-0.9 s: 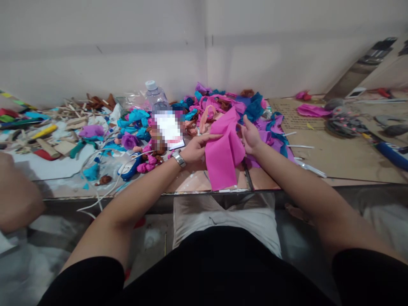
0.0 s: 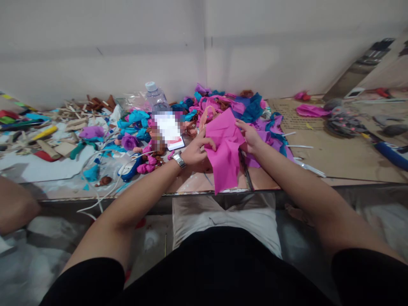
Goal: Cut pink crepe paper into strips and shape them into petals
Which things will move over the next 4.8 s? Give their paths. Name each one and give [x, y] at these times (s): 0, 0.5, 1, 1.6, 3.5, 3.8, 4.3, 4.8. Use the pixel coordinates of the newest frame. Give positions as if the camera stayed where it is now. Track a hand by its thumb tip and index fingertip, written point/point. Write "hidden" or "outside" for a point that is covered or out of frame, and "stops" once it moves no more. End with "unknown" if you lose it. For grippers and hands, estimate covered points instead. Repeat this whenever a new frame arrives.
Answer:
pink crepe paper sheet: [224, 150] [224, 144] [224, 147] [224, 147] [219, 135] [219, 141] [219, 139] [220, 126]
left hand: [214, 151]/[214, 152] [215, 155]/[212, 152] [205, 143]/[214, 142] [211, 151]/[215, 127] [208, 141]/[200, 121] [205, 145]/[204, 125] [202, 146]/[207, 119] [205, 133]/[214, 105]
right hand: [234, 123]/[234, 120] [230, 131]/[241, 106] [238, 112]/[230, 121] [235, 132]/[234, 115] [229, 137]/[227, 123] [228, 135]/[226, 124] [229, 135]/[225, 118] [232, 128]/[233, 110]

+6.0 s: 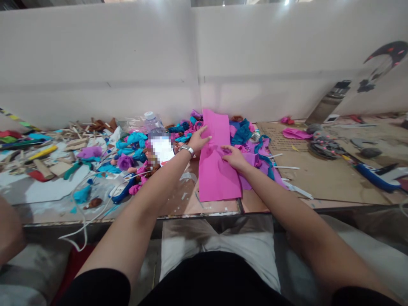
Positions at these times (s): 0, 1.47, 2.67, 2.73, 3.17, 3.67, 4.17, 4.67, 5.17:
pink crepe paper sheet: [217, 157] [216, 145] [215, 149] [215, 148] [214, 146] stops
small pink-handled scissors: hidden hidden [250, 177] [247, 185] [229, 203] [215, 197] [217, 193] stops
left hand: [211, 137]/[208, 126] [200, 156]/[202, 148] [210, 175]/[211, 160] [210, 175]/[212, 162] [209, 170]/[210, 158] [207, 165]/[208, 155] stops
right hand: [223, 157]/[219, 147] [220, 153]/[221, 147] [251, 183]/[253, 183] [244, 190]/[247, 189] [227, 192]/[227, 199] [215, 191]/[216, 190] [216, 187]/[215, 188] stops

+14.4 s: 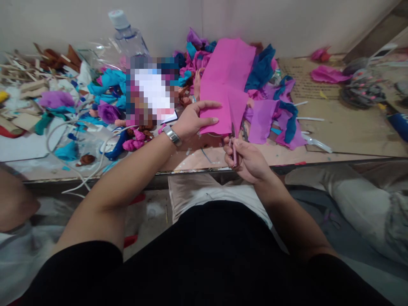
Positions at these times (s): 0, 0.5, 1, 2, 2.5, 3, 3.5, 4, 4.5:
right hand: [232, 140]/[226, 142] [233, 139]/[226, 141] [234, 140]/[226, 141] [234, 137]/[224, 138] [232, 136]/[225, 139] [233, 137]/[225, 139] [234, 137]/[227, 139] [233, 136]/[226, 139] [235, 132]/[228, 138]

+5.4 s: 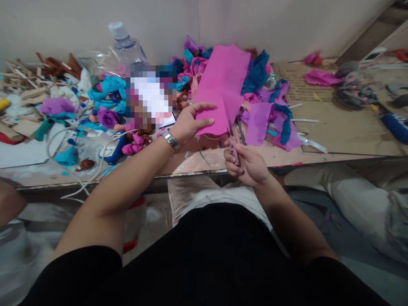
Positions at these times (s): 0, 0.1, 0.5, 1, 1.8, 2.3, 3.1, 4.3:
small pink-handled scissors: [234, 149] [236, 149] [236, 151] [240, 159] [237, 153] [234, 156] [234, 149] [234, 149]
right hand: [232, 142]/[227, 146] [234, 137]/[228, 145] [238, 137]/[227, 148] [237, 141]/[231, 156] [236, 136]/[229, 148] [232, 146]/[223, 152] [234, 138]/[225, 145] [233, 136]/[228, 145]

